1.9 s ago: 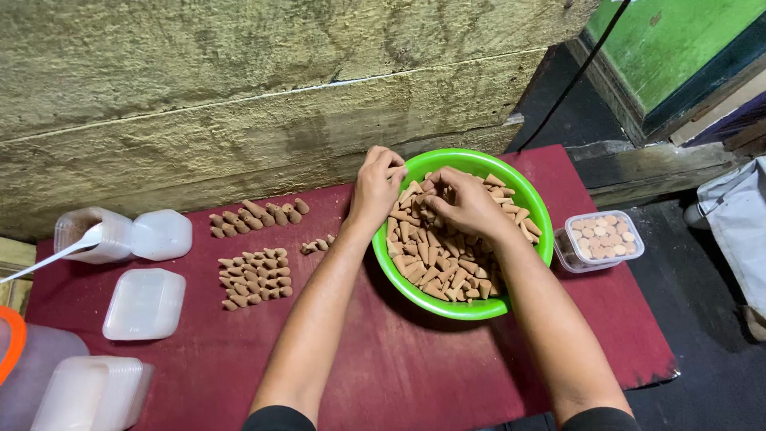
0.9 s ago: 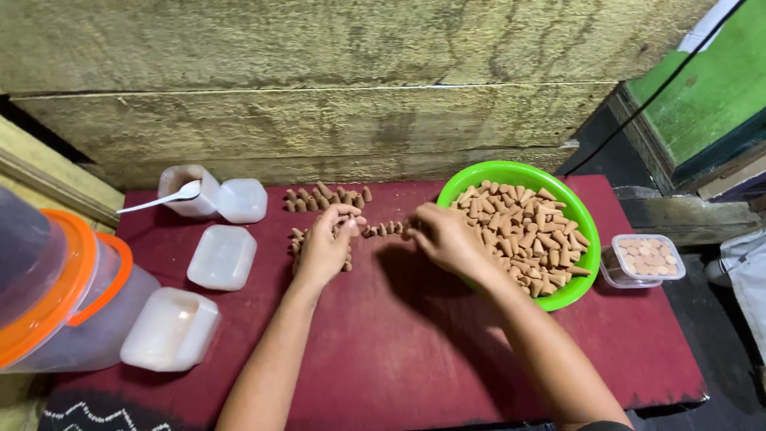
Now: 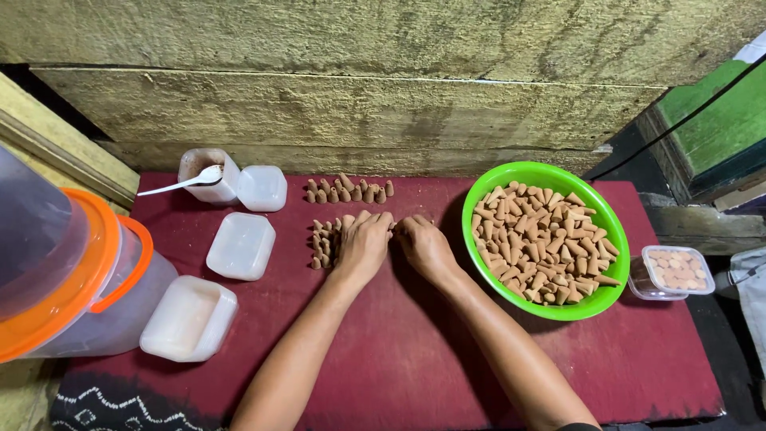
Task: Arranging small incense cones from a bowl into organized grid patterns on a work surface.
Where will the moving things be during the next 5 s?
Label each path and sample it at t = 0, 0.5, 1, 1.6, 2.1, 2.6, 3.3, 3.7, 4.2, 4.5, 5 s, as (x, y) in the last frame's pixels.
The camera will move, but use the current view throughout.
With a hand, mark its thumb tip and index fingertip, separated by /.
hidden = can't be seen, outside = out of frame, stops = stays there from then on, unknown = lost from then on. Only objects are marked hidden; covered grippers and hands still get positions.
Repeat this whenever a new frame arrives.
small brown incense cone: (395, 226) (396, 226) (428, 225) stops
small brown incense cone: hidden hidden hidden hidden hidden (498, 192) (485, 176) (483, 172) (495, 190) (506, 204) (499, 223)
small brown incense cone: hidden hidden hidden hidden hidden hidden hidden hidden (530, 203) (535, 218) (514, 220)
left hand: (397, 233)/(392, 229) (394, 238)/(389, 231) (417, 222)/(407, 231) (484, 231)/(491, 233) (481, 229)/(472, 233) (489, 204)/(493, 191) (479, 177)/(480, 170) (480, 174)/(478, 170) (501, 194)/(497, 185) (507, 210)/(507, 189) (500, 232)/(511, 186)
right hand: (399, 236)/(400, 233) (402, 238)/(405, 234) (441, 282)/(446, 280) (564, 282)/(559, 277) (565, 281)/(560, 273) (536, 255)/(531, 247) (509, 220)/(508, 210) (473, 219)/(475, 218) (539, 194)/(535, 191) (550, 204)/(542, 197) (521, 215)/(515, 206)

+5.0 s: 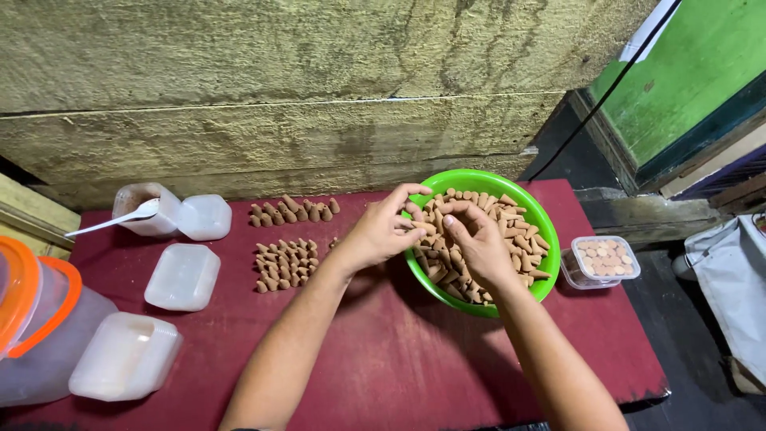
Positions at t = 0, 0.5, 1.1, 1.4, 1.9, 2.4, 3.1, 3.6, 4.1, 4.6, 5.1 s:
small brown incense cone: (423, 226) (424, 234) (383, 245) (335, 245) (347, 240) hidden hidden (369, 238) stops
small brown incense cone: (439, 223) (433, 237) (394, 247) (376, 267) (367, 240) hidden hidden (377, 238) stops
left hand: (423, 234)/(429, 191) (422, 243)/(427, 224) (379, 256)/(385, 240) (336, 255)/(339, 229) (347, 251)/(346, 243) (346, 251)/(349, 243) (347, 251)/(351, 240) (348, 229)/(339, 240) (422, 226)/(422, 223) (436, 227)/(437, 226) (414, 202)/(421, 187)
right hand: (446, 217)/(441, 209) (439, 233)/(434, 223) (396, 246)/(392, 235) (375, 269)/(373, 258) (367, 250)/(372, 243) (372, 239)/(372, 241) (370, 240)/(370, 240) (459, 246)/(464, 244) (501, 235)/(507, 238) (499, 240)/(507, 243) (452, 220)/(443, 207)

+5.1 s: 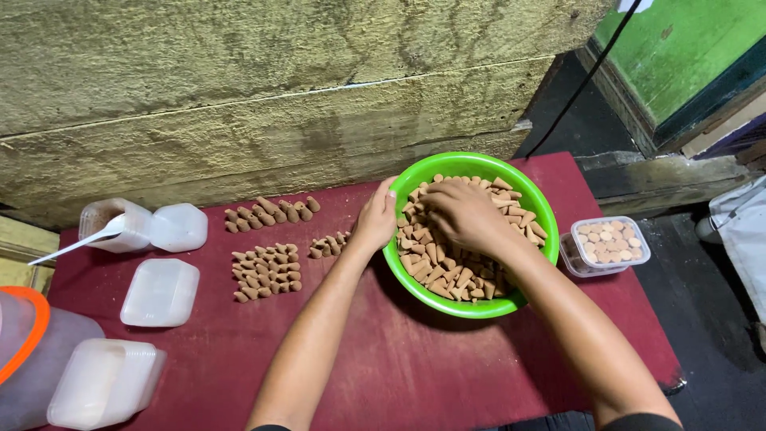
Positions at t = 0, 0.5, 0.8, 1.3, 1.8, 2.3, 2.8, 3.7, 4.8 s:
small brown incense cone: hidden hidden (436, 194) (519, 211) (528, 203) (526, 210) (520, 201) (353, 245) hidden
small brown incense cone: hidden hidden hidden hidden hidden hidden (444, 230) (342, 240) hidden
left hand: (390, 197)/(398, 179) (390, 196)/(399, 179) (390, 197)/(400, 179) (475, 299)/(501, 282) (473, 249)/(486, 236) (462, 272)/(478, 263) (444, 234)/(443, 230) (340, 240)/(339, 235) (342, 244)/(347, 243)
right hand: (432, 214)/(422, 199) (409, 199)/(410, 199) (435, 188)/(439, 186) (536, 199)/(526, 201) (531, 201)/(524, 206) (544, 202)/(537, 202) (531, 202)/(526, 194) (360, 246)/(363, 243) (365, 234)/(366, 245)

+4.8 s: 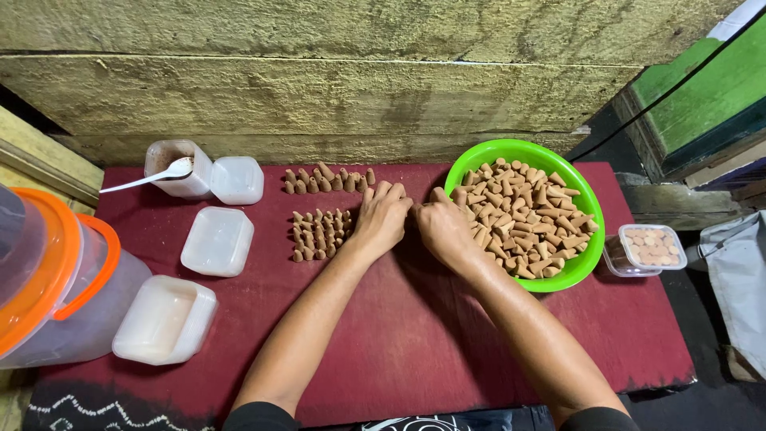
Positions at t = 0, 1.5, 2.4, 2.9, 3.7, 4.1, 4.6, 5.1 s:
left hand: (399, 217)/(404, 217) (369, 232)/(374, 231) (413, 258)/(406, 264) (499, 253)/(510, 244) (483, 154)/(494, 137) stops
right hand: (424, 210)/(423, 221) (534, 239)/(534, 238) (533, 241)/(533, 241) (554, 243)/(547, 234) (498, 237)/(490, 219) (528, 217)/(532, 205) (498, 247)/(494, 232) (497, 231)/(489, 209)

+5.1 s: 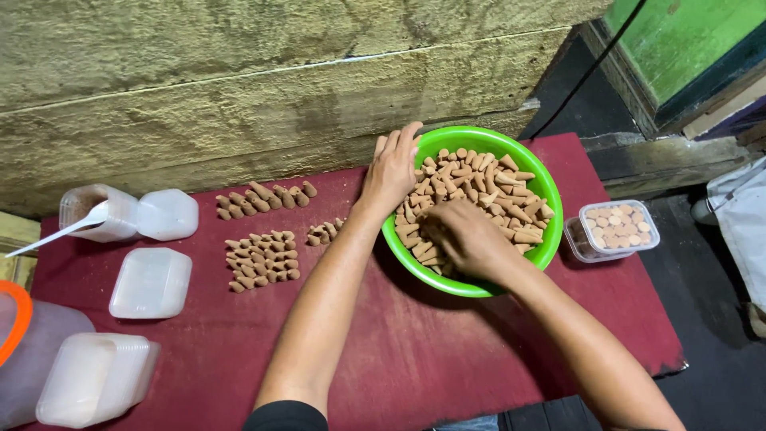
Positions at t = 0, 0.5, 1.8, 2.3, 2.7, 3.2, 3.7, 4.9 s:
left hand: (413, 152)/(420, 126) (415, 152)/(421, 133) (415, 152)/(423, 138) (416, 158)/(425, 145) stops
right hand: (435, 236)/(423, 213) (427, 258)/(416, 236) (438, 255)/(420, 216) (468, 180)/(466, 154) (485, 239)/(488, 224) (457, 221)/(449, 219) (500, 230)/(503, 219) (542, 211)/(539, 202)

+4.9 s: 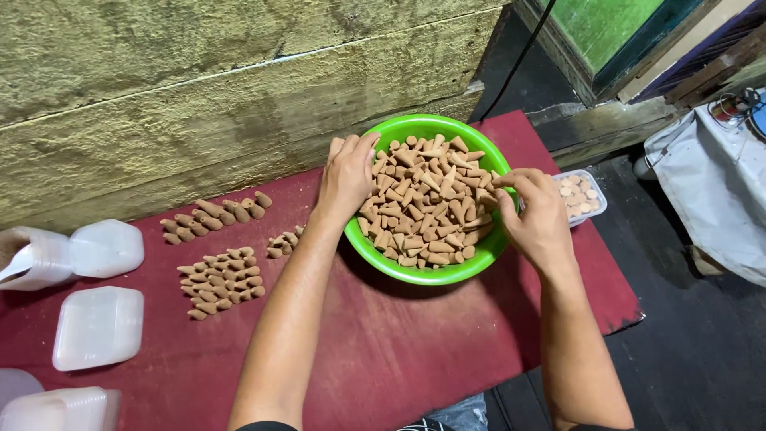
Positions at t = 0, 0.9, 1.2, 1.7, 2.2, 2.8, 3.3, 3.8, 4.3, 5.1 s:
small brown incense cone: hidden hidden hidden (375, 159) (364, 142) (398, 224) (417, 236) (408, 239) (406, 236) (412, 235)
small brown incense cone: hidden hidden hidden hidden hidden (442, 224) (428, 241) (426, 237) hidden hidden
left hand: (371, 153)/(378, 139) (373, 153)/(379, 138) (366, 151)/(373, 136) (366, 151)/(376, 138) (359, 141)/(371, 126) (403, 227)/(409, 208) (421, 239)/(423, 226) (410, 234)/(420, 222) (409, 235)/(418, 223) (414, 237)/(422, 228)
right hand: (499, 192)/(494, 184) (411, 222)/(418, 181) (398, 253)/(378, 226) (493, 197)/(490, 183) (462, 201)/(476, 193) (453, 216)/(457, 189) (438, 231)/(435, 209) (433, 239)/(435, 202) (476, 172)/(479, 147) (459, 195)/(450, 194)

